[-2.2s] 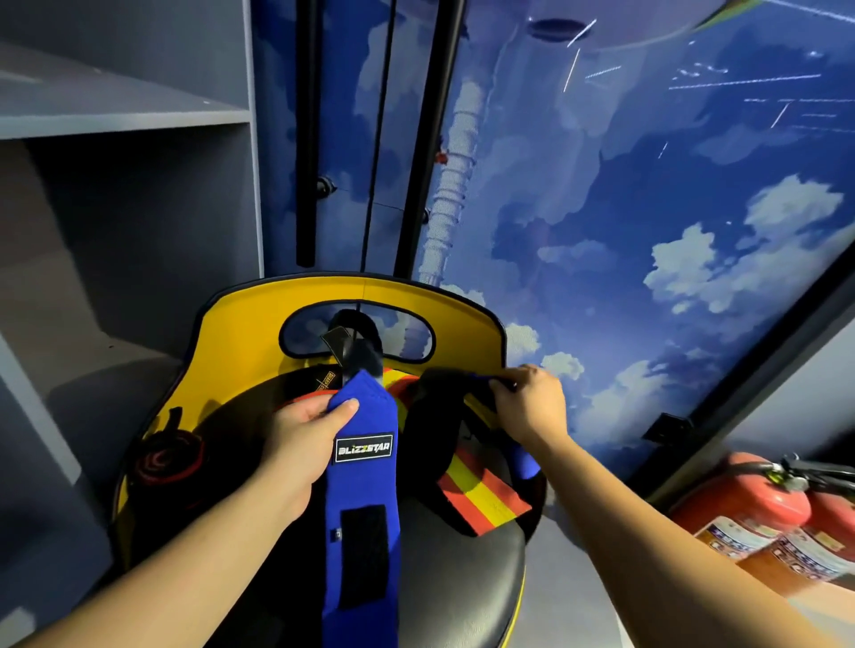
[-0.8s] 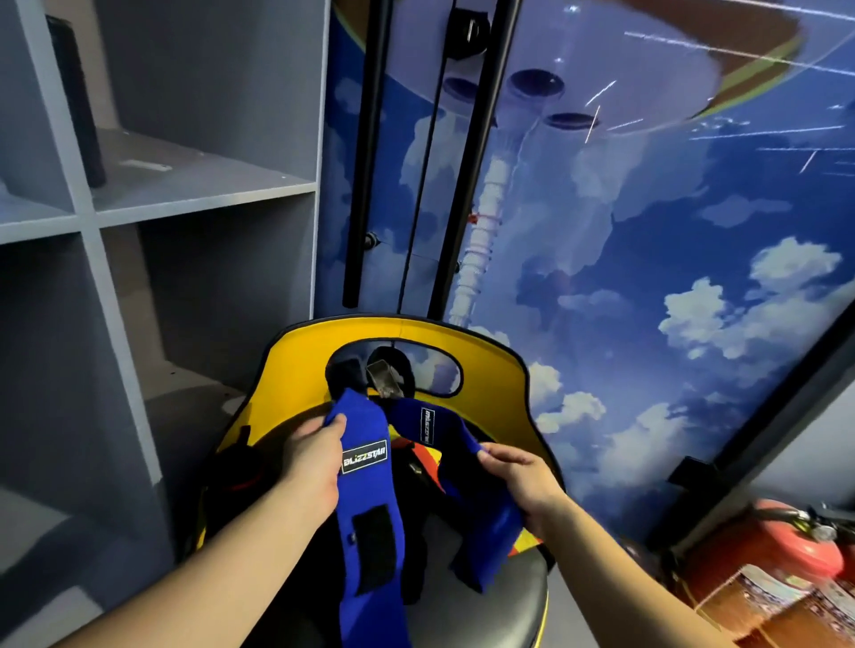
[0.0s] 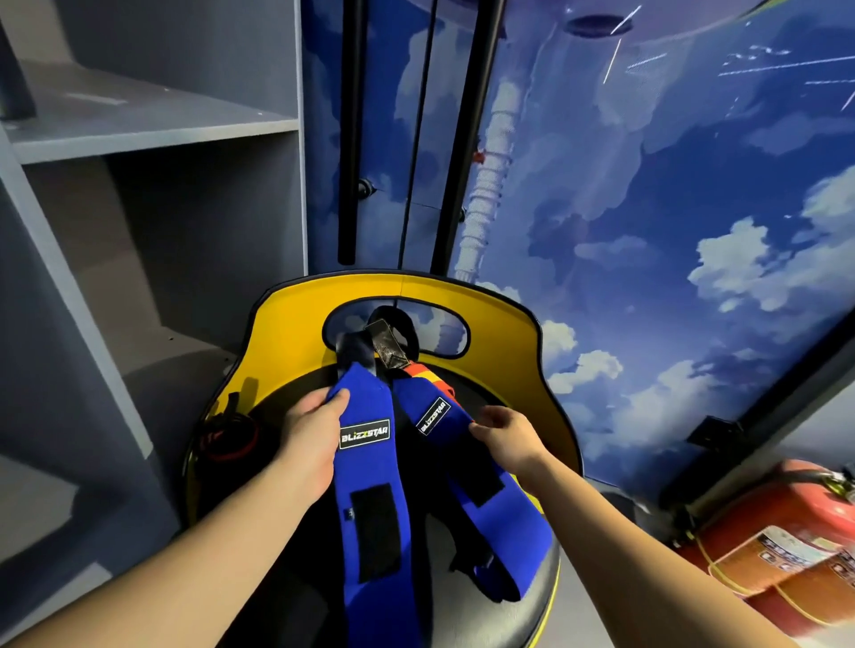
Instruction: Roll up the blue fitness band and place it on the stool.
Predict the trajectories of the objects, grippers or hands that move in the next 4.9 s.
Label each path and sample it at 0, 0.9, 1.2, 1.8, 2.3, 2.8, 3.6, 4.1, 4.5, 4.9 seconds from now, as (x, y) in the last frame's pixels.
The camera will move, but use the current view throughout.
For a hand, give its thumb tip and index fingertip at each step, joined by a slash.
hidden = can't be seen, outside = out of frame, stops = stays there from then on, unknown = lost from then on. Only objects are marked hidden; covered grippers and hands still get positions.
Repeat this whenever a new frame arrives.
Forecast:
blue fitness band with black velcro: (374, 514) (369, 497) (368, 484) (373, 475) (376, 475) (363, 471) (398, 432) (404, 386) (419, 455) (513, 486)
blue fitness band with black velcro: (481, 481) (472, 484) (494, 451) (495, 444) (485, 458) (496, 455) (505, 418) (652, 445) (586, 511) (526, 477)
left hand: (348, 390)/(352, 390) (346, 388)/(350, 387) (341, 366)/(340, 366) (356, 336)/(358, 330) (386, 358)/(363, 335) (377, 355)/(348, 333) (373, 274)/(401, 225) (387, 36)/outside outside outside
right hand: (469, 427)/(479, 413) (416, 370)/(425, 367) (460, 320)/(465, 323) (478, 293)/(478, 299) (452, 325)/(454, 327) (480, 329)/(481, 330) (531, 244)/(511, 240) outside unknown

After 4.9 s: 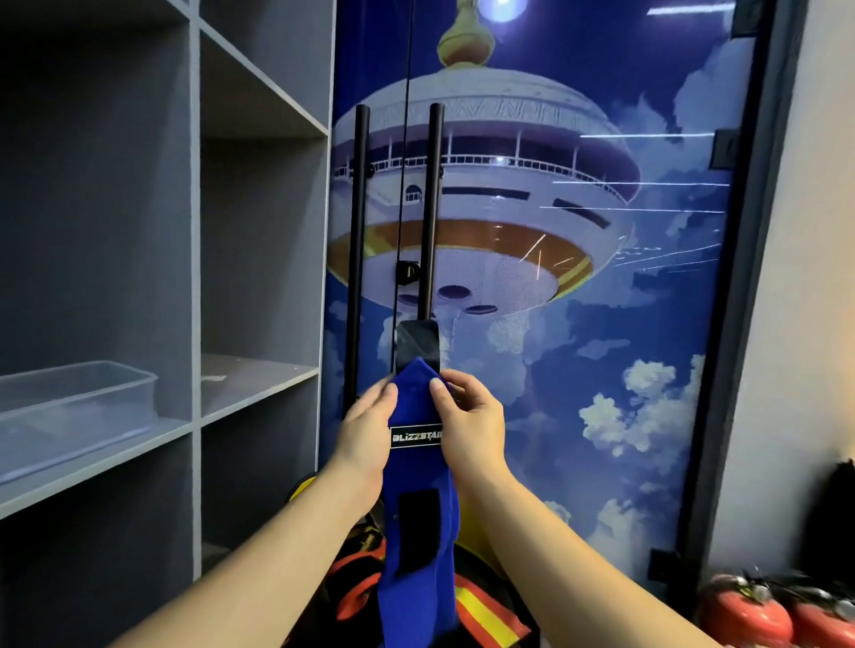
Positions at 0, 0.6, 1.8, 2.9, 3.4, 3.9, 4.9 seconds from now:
blue fitness band with black velcro: (417, 508) (425, 509) (395, 516) (398, 616) outside outside (363, 647)
blue fitness band with black velcro: (419, 505) (430, 509) (395, 516) (398, 616) outside outside (363, 647)
left hand: (395, 385)/(406, 374) (405, 400)/(421, 382) (376, 393)/(377, 380) (370, 450)/(383, 445) (370, 536)/(380, 542) (354, 544)/(355, 545) (344, 560)/(342, 552)
right hand: (436, 380)/(435, 372) (440, 375)/(438, 363) (422, 394)/(418, 388) (421, 452)/(418, 454) (410, 534)/(406, 539) (391, 540)/(391, 544) (386, 572)/(381, 554)

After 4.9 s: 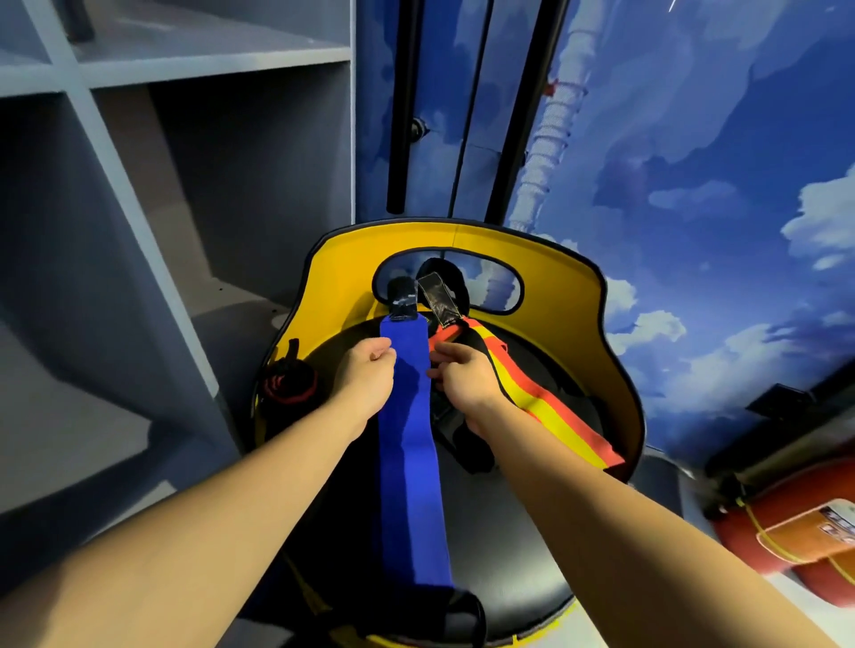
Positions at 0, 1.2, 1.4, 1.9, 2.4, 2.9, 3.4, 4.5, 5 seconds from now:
blue fitness band with black velcro: (410, 448) (407, 464) (408, 466) (409, 470) (409, 458) (408, 456) (408, 455) (409, 449) (409, 447)
blue fitness band with black velcro: (410, 448) (407, 464) (408, 466) (409, 470) (409, 458) (408, 456) (408, 455) (409, 449) (409, 447)
left hand: (388, 350)/(386, 338) (375, 614)/(372, 612) (386, 623)/(376, 615) (388, 646)/(377, 614) (399, 625)/(403, 594) (402, 612)/(404, 607) (400, 629)/(409, 589) (393, 566)/(386, 562) (386, 584)/(389, 549)
right hand: (445, 372)/(438, 348) (438, 599)/(438, 592) (429, 616)/(431, 609) outside/(418, 631) (426, 631)/(421, 607) (423, 624)/(427, 619) (430, 646)/(429, 606) (428, 588)/(434, 560) (431, 583)/(438, 560)

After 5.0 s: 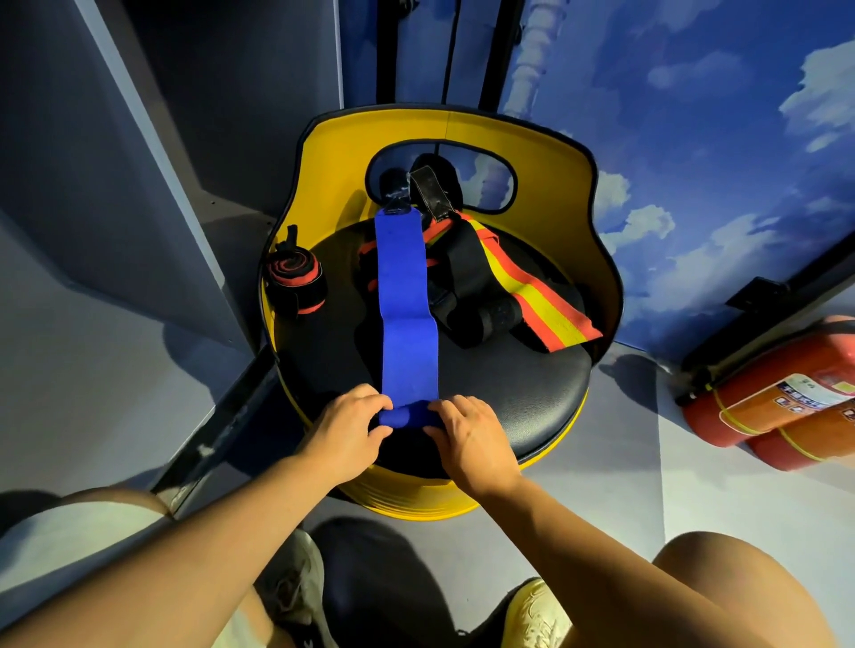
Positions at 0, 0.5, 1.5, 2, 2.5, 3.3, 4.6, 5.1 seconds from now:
blue fitness band with black velcro: (406, 318) (407, 315) (412, 321) (413, 319) (411, 333) stops
blue fitness band with black velcro: (406, 318) (407, 315) (412, 321) (413, 319) (411, 333) stops
left hand: (389, 426)/(391, 401) (390, 390)/(387, 388) (393, 377)/(385, 374) (398, 401)/(386, 365) (397, 395)/(385, 395) (390, 374)/(376, 364) (390, 367)/(381, 366) (394, 350)/(387, 354)
right hand: (428, 424)/(433, 409) (431, 388)/(439, 394) (436, 382)/(447, 380) (437, 406)/(441, 377) (433, 400)/(439, 381) (432, 374)/(441, 371) (435, 374)/(443, 370) (433, 362)/(439, 362)

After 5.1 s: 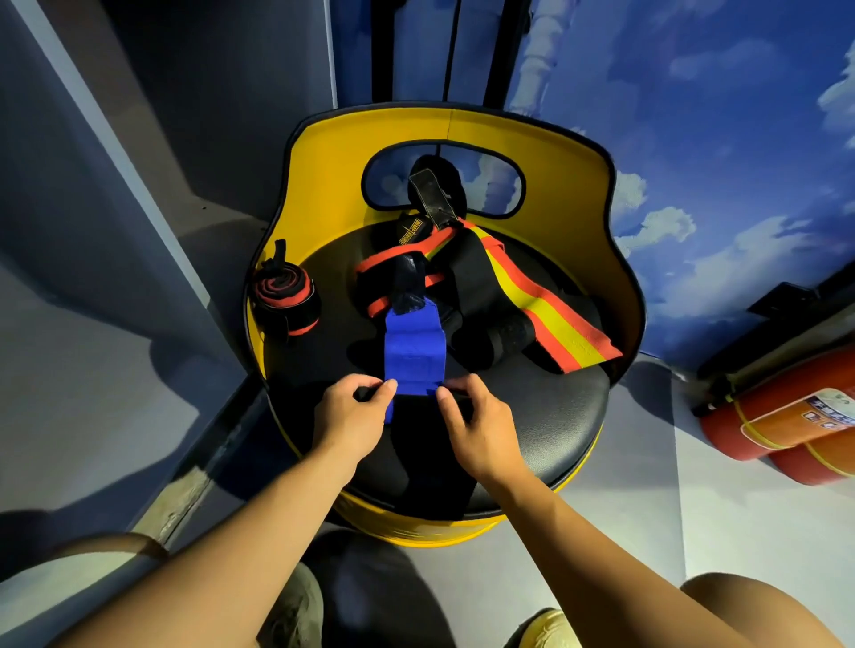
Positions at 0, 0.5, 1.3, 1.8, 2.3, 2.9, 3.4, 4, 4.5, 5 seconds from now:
blue fitness band with black velcro: (414, 358) (419, 379) (418, 366) (416, 383) (417, 380) (418, 385) (418, 365) (422, 395) (421, 379) (452, 351)
blue fitness band with black velcro: (414, 358) (419, 379) (418, 366) (416, 383) (417, 380) (418, 385) (418, 365) (422, 395) (421, 379) (452, 351)
left hand: (393, 377)/(386, 382) (394, 422)/(389, 402) (392, 386)/(386, 366) (390, 401)/(388, 429) (397, 386)/(401, 399) (394, 399)/(393, 407) (392, 360)/(398, 381) (395, 396)/(389, 417) (405, 359)/(397, 368) (426, 354)/(434, 322)
right hand: (438, 392)/(443, 391) (440, 428)/(449, 398) (443, 397)/(444, 375) (440, 401)/(441, 402) (449, 383)/(446, 392) (441, 400)/(441, 394) (446, 359)/(444, 369) (443, 392)/(446, 401) (438, 347)/(445, 377) (481, 344)/(470, 330)

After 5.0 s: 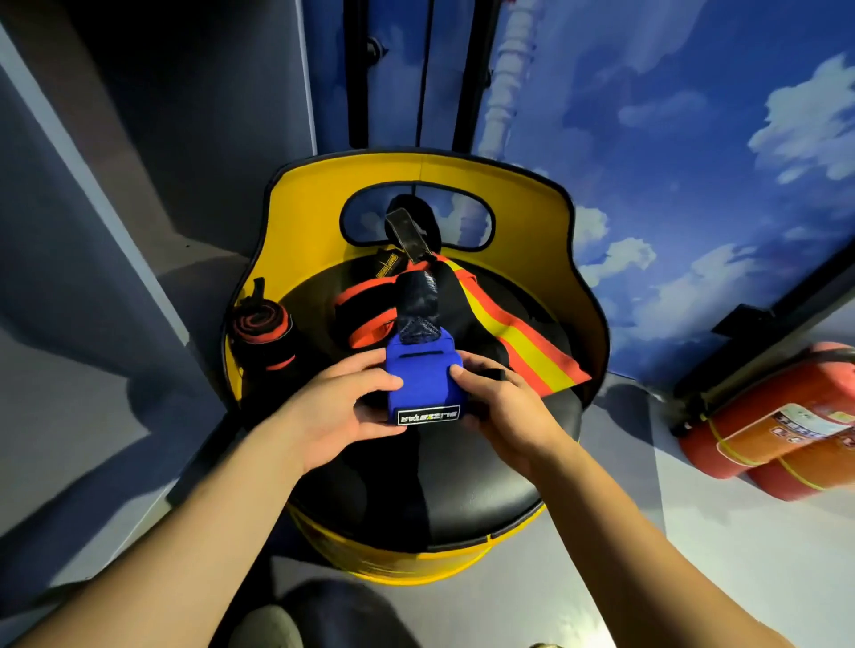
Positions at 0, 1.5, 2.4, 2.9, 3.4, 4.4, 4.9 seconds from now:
blue fitness band with black velcro: (423, 379) (437, 379) (438, 371) (435, 361) (458, 362) (442, 386) (430, 372)
blue fitness band with black velcro: (423, 379) (437, 379) (438, 371) (435, 361) (458, 362) (442, 386) (430, 372)
left hand: (398, 383)/(406, 353) (411, 372)/(420, 353) (432, 386)/(419, 344) (428, 389)/(411, 328) (434, 381)/(408, 324) (428, 384)/(419, 357) (416, 374)/(411, 338)
right hand: (451, 372)/(442, 359) (436, 384)/(461, 358) (449, 370)/(456, 333) (457, 354)/(481, 316) (458, 353)/(459, 342) (469, 343)/(461, 337) (451, 360)/(447, 357)

